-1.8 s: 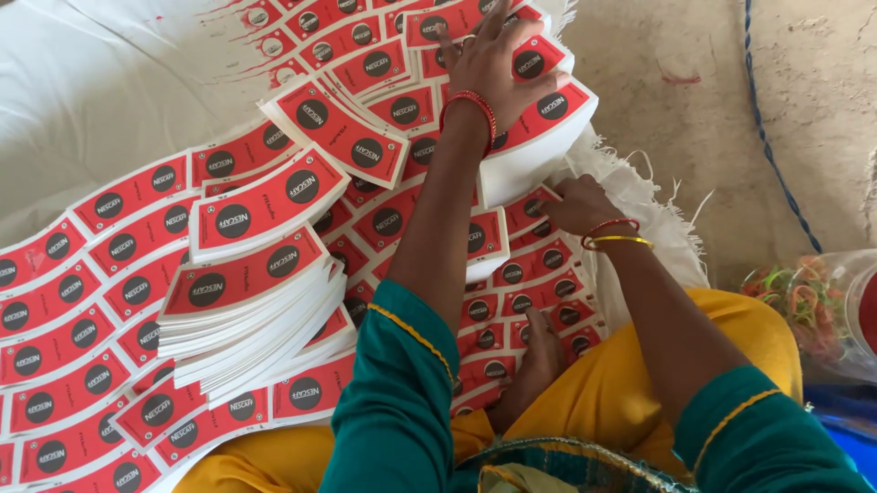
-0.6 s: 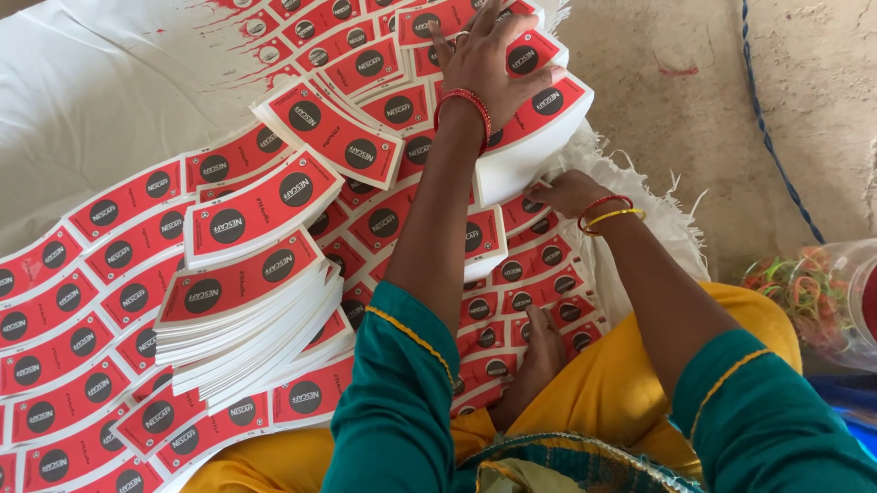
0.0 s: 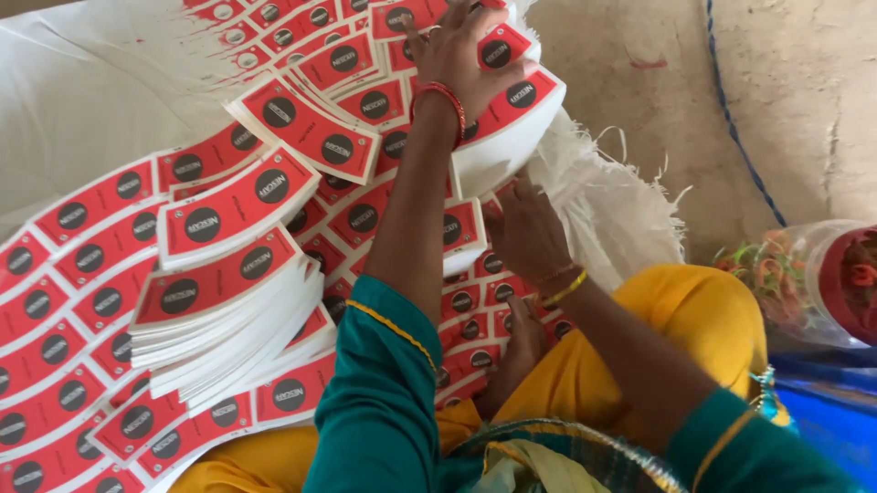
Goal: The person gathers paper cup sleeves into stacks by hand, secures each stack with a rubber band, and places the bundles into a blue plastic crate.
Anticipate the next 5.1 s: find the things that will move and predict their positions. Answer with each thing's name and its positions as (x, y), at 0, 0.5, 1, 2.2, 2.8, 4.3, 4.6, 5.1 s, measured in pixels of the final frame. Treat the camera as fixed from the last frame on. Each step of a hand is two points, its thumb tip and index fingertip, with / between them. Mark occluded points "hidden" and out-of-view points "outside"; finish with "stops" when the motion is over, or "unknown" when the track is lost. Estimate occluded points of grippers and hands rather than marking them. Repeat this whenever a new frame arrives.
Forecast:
right hand: (494, 213)/(504, 203) (513, 236)/(531, 227) (489, 235)/(504, 222) (531, 125)/(524, 123) (515, 195)/(523, 192) (482, 197)/(489, 182) (485, 201)/(496, 195) (481, 195)/(503, 186)

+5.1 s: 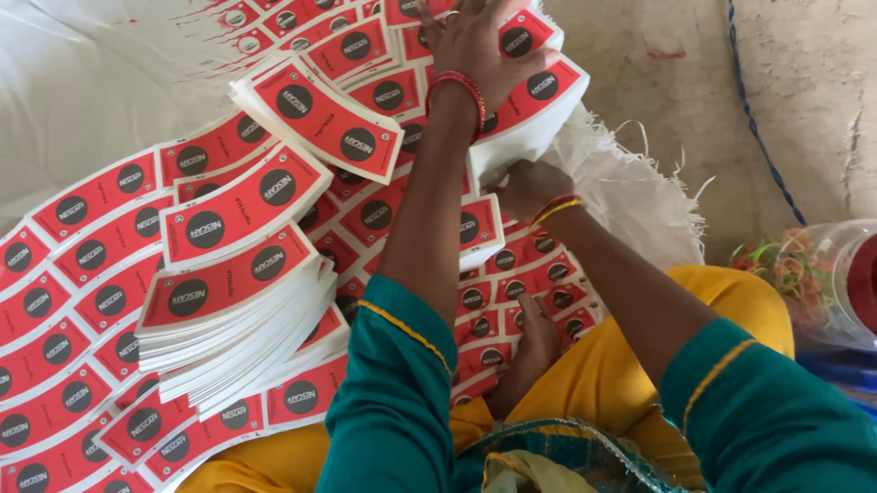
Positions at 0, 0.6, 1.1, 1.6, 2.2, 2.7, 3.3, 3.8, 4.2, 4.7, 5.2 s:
thick stack of red Nescafe cup sleeves: (233, 312) (233, 312) (233, 312) (233, 312) (276, 317) (285, 334) (278, 349) (446, 318) (855, 423) (826, 378) (523, 434)
small stack of red Nescafe cup sleeves: hidden (568, 227) (353, 115) (288, 153) (304, 155) stops
left hand: (553, 55)/outside (562, 51)/outside (547, 113)/(529, 59) (218, 327)/(142, 314) (223, 316)/(187, 279) (308, 438)/(301, 389) (268, 407)/(303, 355) (424, 492)/(394, 467) outside (647, 417)/(632, 348) (470, 461)/(455, 347)
right hand: (493, 192)/(515, 182) (578, 222)/(592, 235) (453, 70)/(451, 79) (347, 165)/(398, 148) (317, 288)/(329, 225) (311, 345)/(350, 275) (289, 376)/(308, 304) (517, 328)/(487, 264) (654, 354)/(638, 296) (812, 379)/(756, 303) (546, 427)/(520, 356)

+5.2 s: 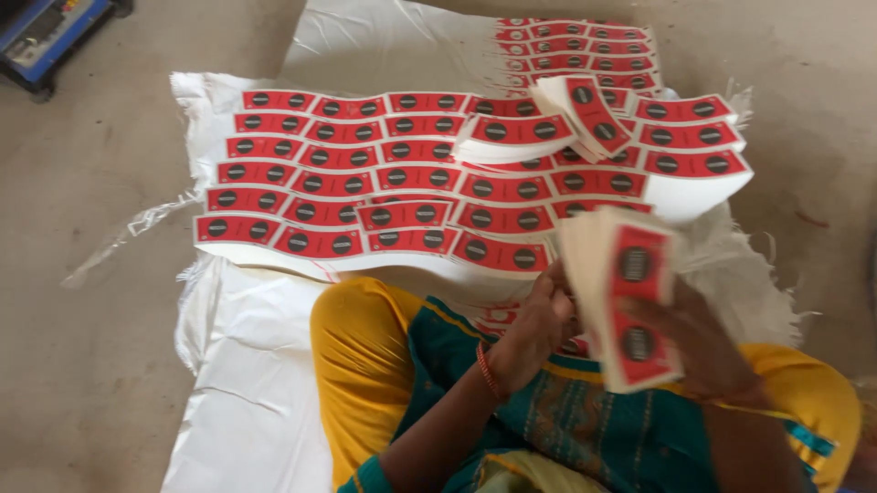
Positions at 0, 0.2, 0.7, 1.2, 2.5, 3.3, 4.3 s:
thick stack of red Nescafe cup sleeves: (619, 294) (519, 271) (497, 200) (496, 181) (495, 204) (490, 173) (425, 213)
left hand: (567, 310)/(575, 264) (540, 311)/(513, 231) (500, 247)/(484, 169) (481, 233)/(467, 170) (497, 240)/(480, 168) (491, 224)/(464, 159) (444, 244)/(446, 224)
right hand: (632, 304)/(619, 283) (531, 281)/(546, 247) (491, 240)/(492, 157) (526, 200)/(525, 126) (495, 242)/(491, 169) (497, 204)/(494, 119) (532, 140)/(520, 99)

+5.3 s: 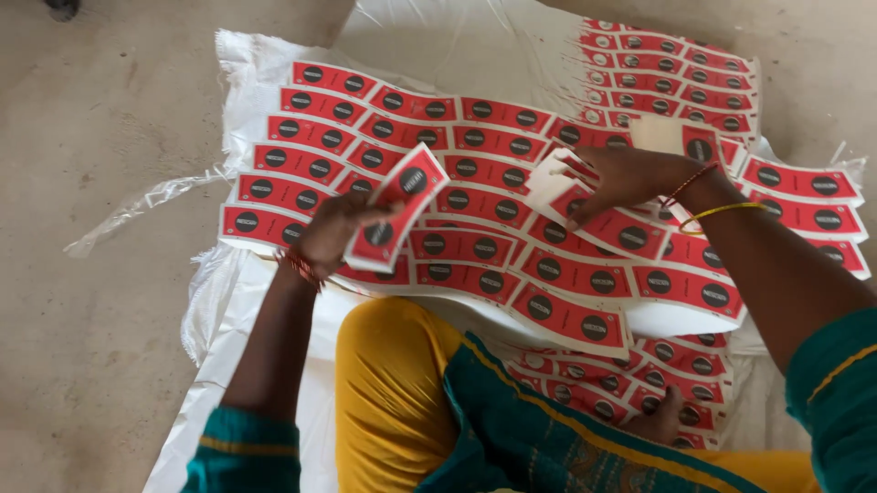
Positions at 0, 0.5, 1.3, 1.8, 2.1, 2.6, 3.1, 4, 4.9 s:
thick stack of red Nescafe cup sleeves: (397, 208) (384, 202) (384, 202) (384, 202) (384, 202) (384, 202) (384, 202) (384, 202) (382, 193)
stack of red Nescafe cup sleeves: (600, 212) (576, 241) (582, 264) (562, 252) (572, 258) (559, 236) (577, 258) (545, 192) (546, 194)
left hand: (386, 215)/(395, 208) (492, 276)/(475, 182) (524, 293)/(540, 222) (538, 291)/(546, 215) (533, 281)/(543, 214) (553, 259)/(542, 207) (546, 277)/(558, 221) (524, 187)/(495, 171) (385, 199)/(368, 202)
right hand: (576, 226)/(578, 159) (571, 253)/(596, 175) (676, 259)/(666, 219) (542, 300)/(581, 215) (574, 283)/(578, 215) (553, 260)/(615, 192) (579, 289)/(595, 221) (570, 177)/(583, 184) (549, 201)/(559, 170)

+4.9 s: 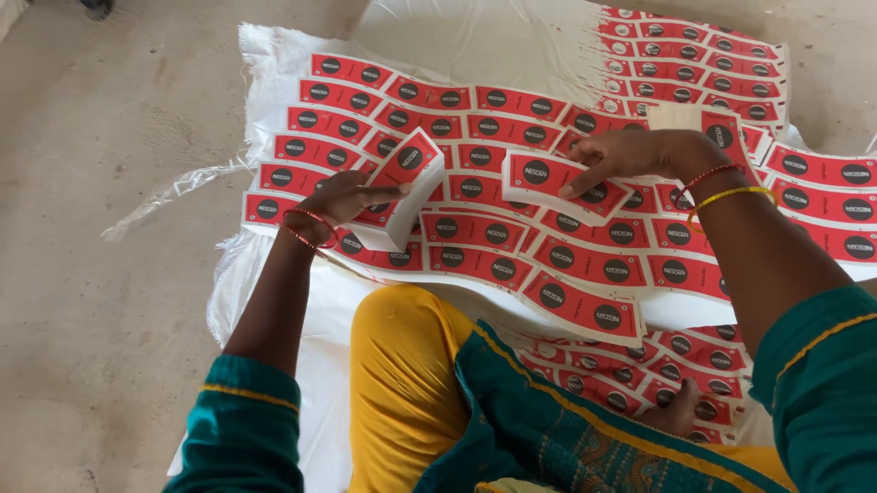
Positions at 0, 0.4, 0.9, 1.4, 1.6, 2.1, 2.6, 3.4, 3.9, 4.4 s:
thick stack of red Nescafe cup sleeves: (400, 188) (397, 193) (404, 192) (393, 186) (443, 293) (576, 403) (573, 430) (567, 483) outside outside
stack of red Nescafe cup sleeves: (563, 188) (551, 208) (598, 284) (639, 326) (646, 388) (605, 471) (597, 464) outside outside outside
left hand: (403, 193)/(386, 197) (408, 194)/(399, 190) (417, 203)/(395, 184) (406, 211)/(405, 197) (444, 319)/(452, 282) (586, 412)/(588, 398) (566, 393)/(583, 403) outside/(602, 438) outside/(612, 446) outside/(613, 437)
right hand: (567, 195)/(578, 164) (555, 221)/(557, 181) (608, 307)/(606, 254) (645, 347)/(645, 287) (658, 409)/(631, 330) (605, 479)/(576, 422) (595, 471)/(573, 419) outside/(609, 472) outside/(596, 445) outside/(589, 440)

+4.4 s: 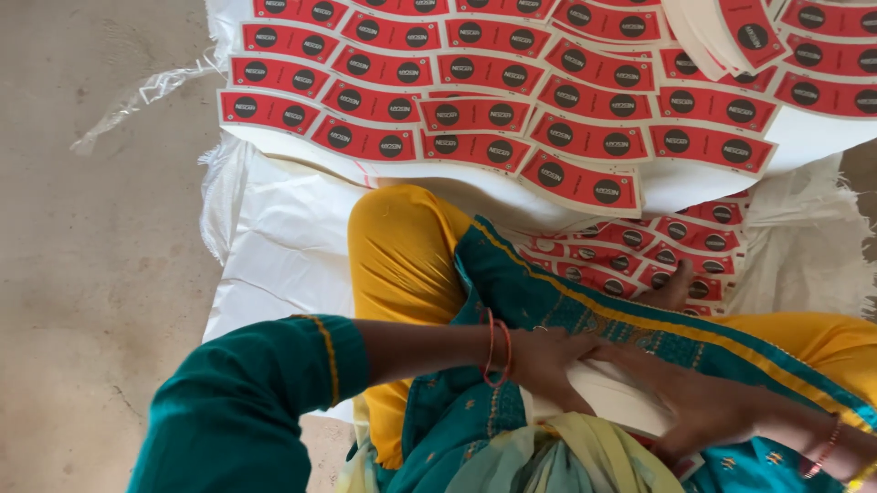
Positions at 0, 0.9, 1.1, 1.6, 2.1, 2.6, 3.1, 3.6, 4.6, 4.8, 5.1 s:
thick stack of red Nescafe cup sleeves: (603, 397) (375, 233) (375, 234) (381, 242) (386, 248) (404, 239) (403, 236) (409, 241) (407, 239) (400, 240) (413, 261)
stack of red Nescafe cup sleeves: (610, 411) (380, 249) (381, 250) (386, 258) (391, 264) (409, 255) (407, 252) (414, 257) (411, 254) (403, 256) (418, 277)
left hand: (584, 416)/(603, 344) (381, 310)/(349, 183) (384, 311)/(352, 184) (381, 313)/(355, 181) (408, 316)/(351, 196) (407, 317)/(363, 192) (407, 313)/(361, 189) (408, 314)/(370, 191) (416, 310)/(369, 189) (420, 310)/(373, 195) (410, 314)/(382, 211)
right hand: (638, 460)/(581, 344) (363, 275)/(357, 163) (360, 277)/(359, 162) (422, 287)/(337, 184) (417, 302)/(359, 194) (472, 177)/(440, 140) (463, 182)/(421, 160) (402, 182)/(385, 173) (481, 202)/(443, 169) (427, 238)/(422, 173) (731, 228)/(734, 208)

